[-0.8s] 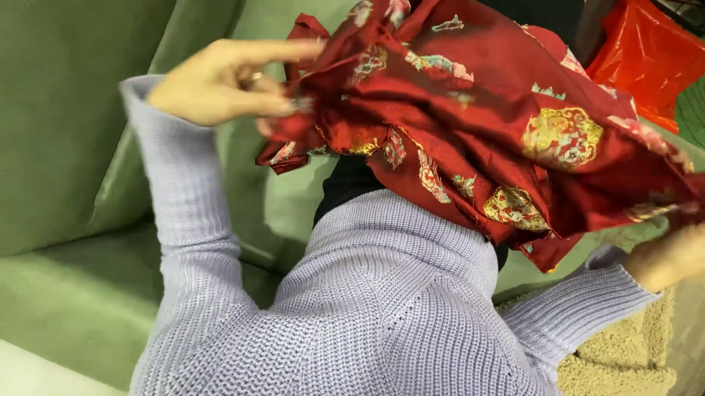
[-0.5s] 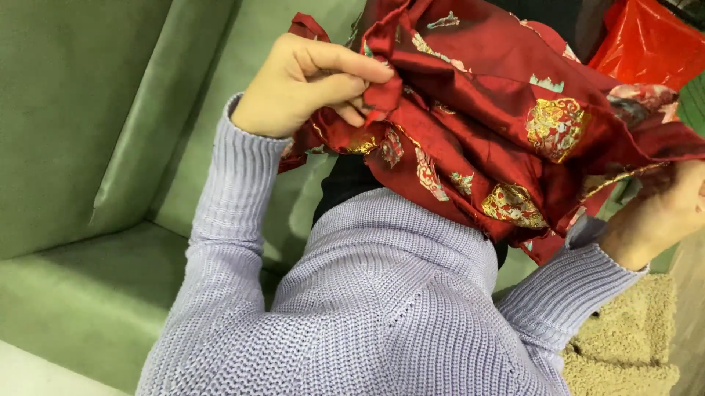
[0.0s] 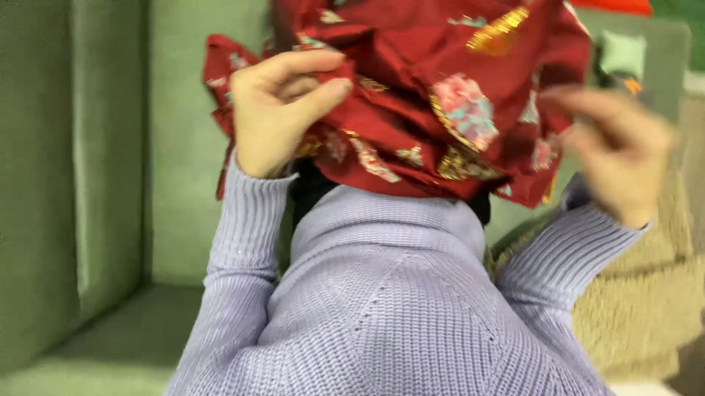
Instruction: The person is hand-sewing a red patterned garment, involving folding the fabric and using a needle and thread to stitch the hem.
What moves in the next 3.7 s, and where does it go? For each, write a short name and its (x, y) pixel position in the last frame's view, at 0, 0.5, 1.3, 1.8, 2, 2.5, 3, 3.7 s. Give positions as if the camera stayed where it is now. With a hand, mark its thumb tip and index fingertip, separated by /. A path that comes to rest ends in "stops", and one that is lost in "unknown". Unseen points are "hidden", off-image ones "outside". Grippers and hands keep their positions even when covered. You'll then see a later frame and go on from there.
red patterned satin garment: (413, 93) (445, 85) (413, 77) (405, 84) (409, 84) (415, 83) (431, 87) (405, 82)
gold and black thread snips: hidden (544, 165) (472, 137) (506, 152) (470, 153) (688, 151) (659, 139) (546, 185)
left hand: (346, 84)/(336, 59) (448, 143)/(446, 82) (443, 156)/(455, 78) (445, 140)/(443, 60) (450, 130)/(439, 49) (421, 88)/(426, 43) (425, 88)/(420, 39) (446, 124)/(463, 86)
right hand: (573, 128)/(566, 95) (547, 156)/(556, 152) (460, 133)/(483, 134) (451, 157)/(467, 142) (427, 150)/(443, 149) (650, 122)/(647, 139) (632, 139)/(646, 129) (537, 148)/(579, 120)

